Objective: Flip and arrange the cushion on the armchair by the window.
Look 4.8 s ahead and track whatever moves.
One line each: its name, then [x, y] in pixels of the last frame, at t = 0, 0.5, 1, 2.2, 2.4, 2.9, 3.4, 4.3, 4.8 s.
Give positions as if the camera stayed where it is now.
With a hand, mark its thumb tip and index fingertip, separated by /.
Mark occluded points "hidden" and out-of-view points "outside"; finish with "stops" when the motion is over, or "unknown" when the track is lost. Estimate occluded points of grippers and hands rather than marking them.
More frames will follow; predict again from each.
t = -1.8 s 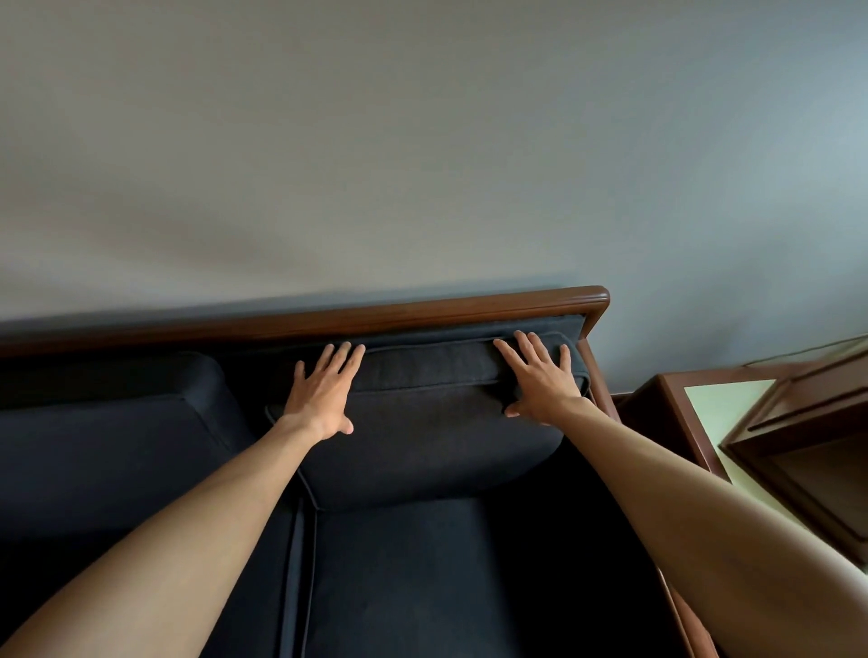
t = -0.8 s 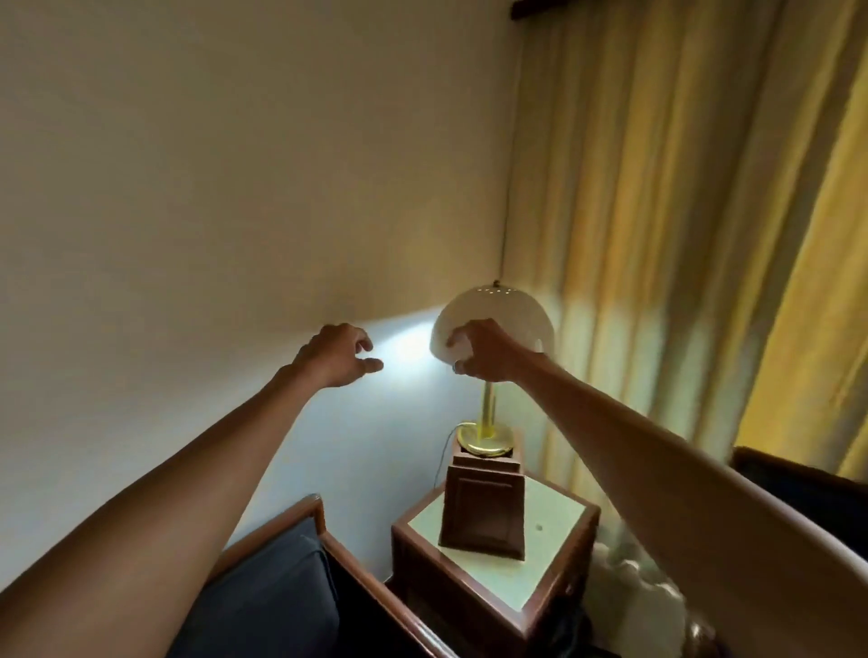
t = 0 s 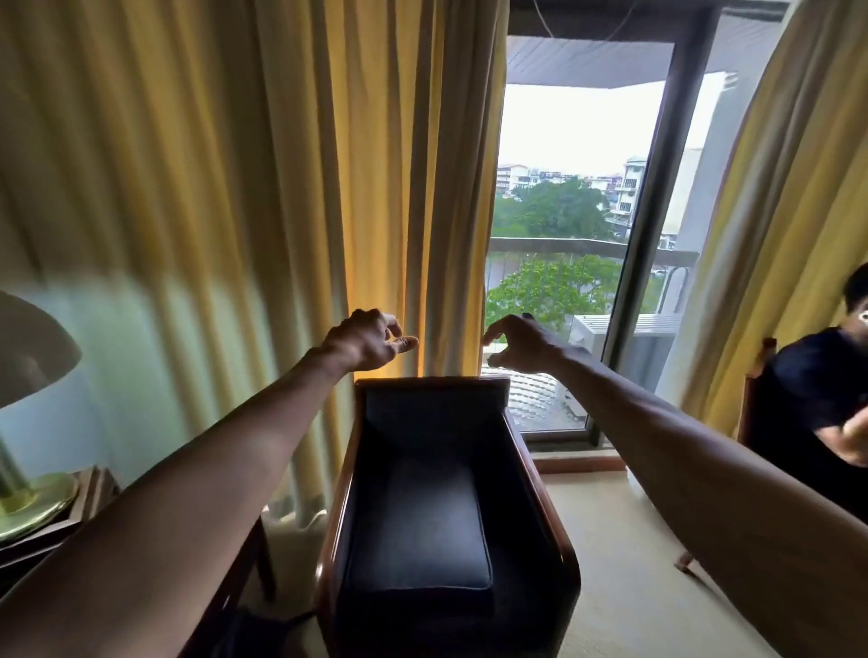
black leather cushion: [420, 526] [420, 526] [420, 526] [427, 491] [422, 486] [422, 455] [412, 440] [405, 424] [438, 438]
left hand: [418, 341]/[400, 337] [426, 420]/[415, 422] [429, 531]/[423, 515] [466, 555]/[444, 505] [452, 531]/[432, 493] [436, 458]/[421, 424] [426, 427]/[403, 399] [413, 416]/[402, 384] [413, 428]/[401, 395]
right hand: [491, 362]/[484, 347] [468, 426]/[465, 418] [477, 528]/[485, 523] [454, 492]/[459, 506] [447, 474]/[455, 489] [456, 437]/[456, 443] [433, 434]/[418, 394] [451, 417]/[448, 394] [448, 432]/[440, 416]

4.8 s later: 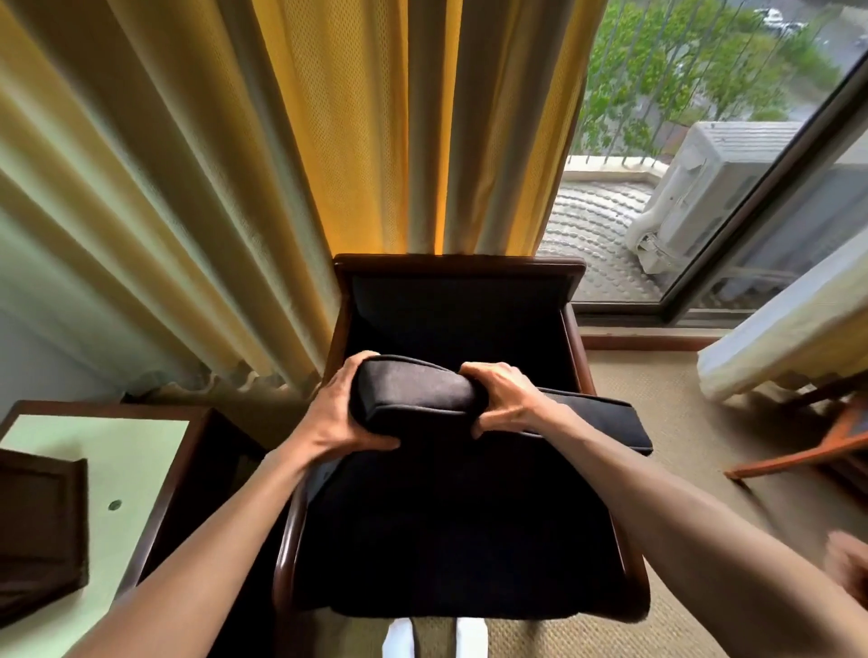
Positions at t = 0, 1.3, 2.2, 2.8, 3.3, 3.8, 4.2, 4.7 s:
black leather cushion: [454, 418] [460, 431] [465, 337] [458, 316] [456, 296] [458, 302] [458, 301] [462, 306]
left hand: [402, 450]/[383, 359] [372, 468]/[376, 392] [399, 357]/[416, 318] [407, 342]/[413, 287] [411, 326]/[410, 270] [409, 329]/[409, 280] [409, 326]/[413, 275] [402, 319]/[409, 280]
right hand: [473, 439]/[462, 390] [514, 470]/[508, 385] [523, 368]/[517, 325] [510, 348]/[510, 293] [503, 320]/[506, 269] [511, 338]/[517, 291] [508, 326]/[514, 280] [522, 323]/[532, 297]

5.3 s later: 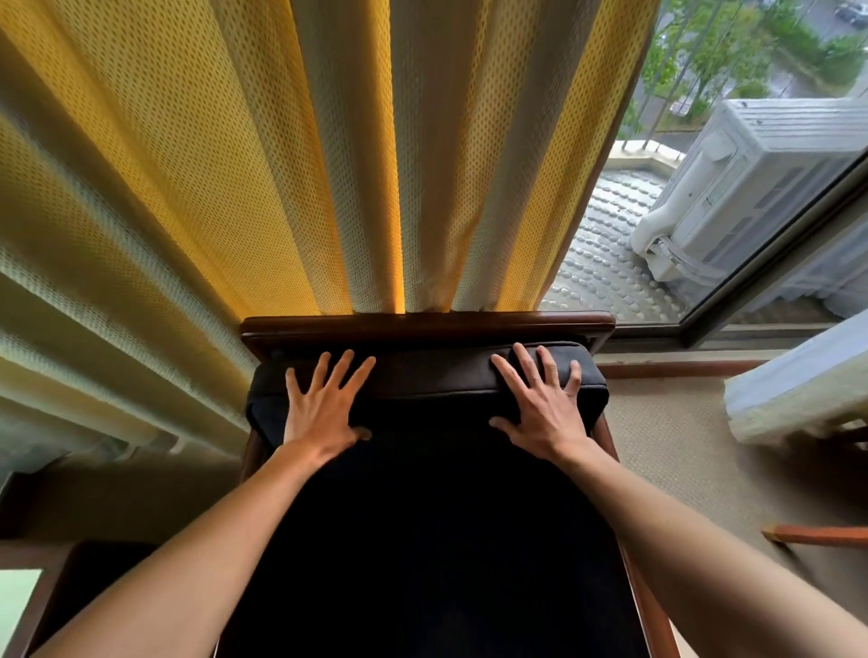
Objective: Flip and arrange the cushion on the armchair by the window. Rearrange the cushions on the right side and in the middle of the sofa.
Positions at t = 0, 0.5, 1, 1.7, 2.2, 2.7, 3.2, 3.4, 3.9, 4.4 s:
black leather cushion: [427, 396] [429, 406] [440, 542] hidden hidden hidden hidden hidden hidden hidden
left hand: [373, 433]/[367, 350] [369, 421]/[367, 357] [166, 194]/[140, 175] unknown
right hand: [492, 421]/[497, 355] [500, 434]/[499, 360] [352, 186]/[351, 131] unknown

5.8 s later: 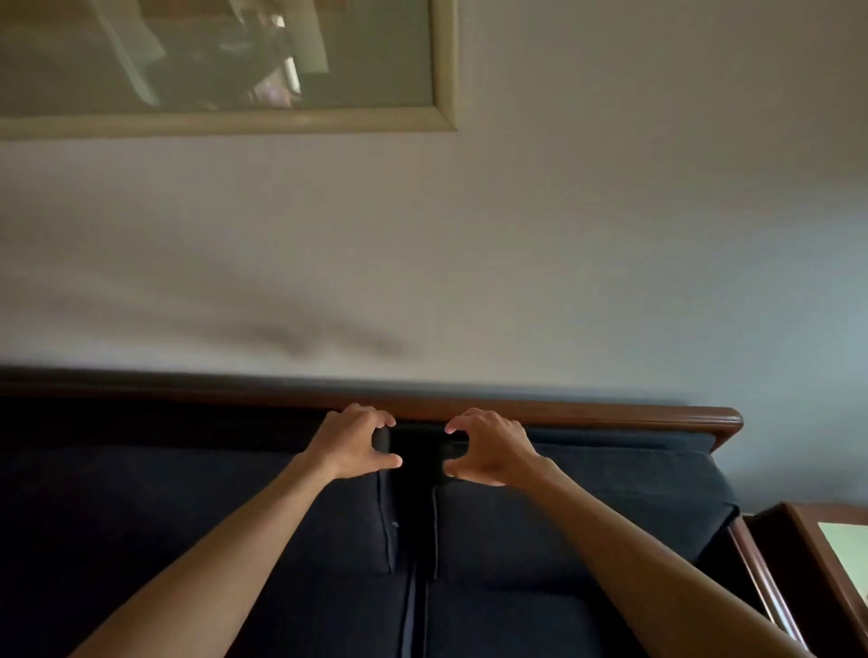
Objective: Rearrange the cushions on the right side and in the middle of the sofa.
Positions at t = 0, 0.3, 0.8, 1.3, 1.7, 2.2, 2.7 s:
dark navy back cushion: [244, 502] [244, 502] [244, 502] [260, 484] [259, 486] [254, 480] [226, 494]
left hand: [403, 456]/[395, 418] [220, 458]/[226, 396] [157, 481]/[183, 405] [173, 484]/[199, 417] [182, 486]/[206, 417] [188, 477]/[211, 405] [199, 452]/[205, 412]
right hand: [447, 464]/[445, 431] [305, 461]/[319, 410] [293, 491]/[315, 412] [314, 493]/[335, 433] [323, 497]/[343, 433] [330, 484]/[343, 408] [299, 462]/[324, 415]

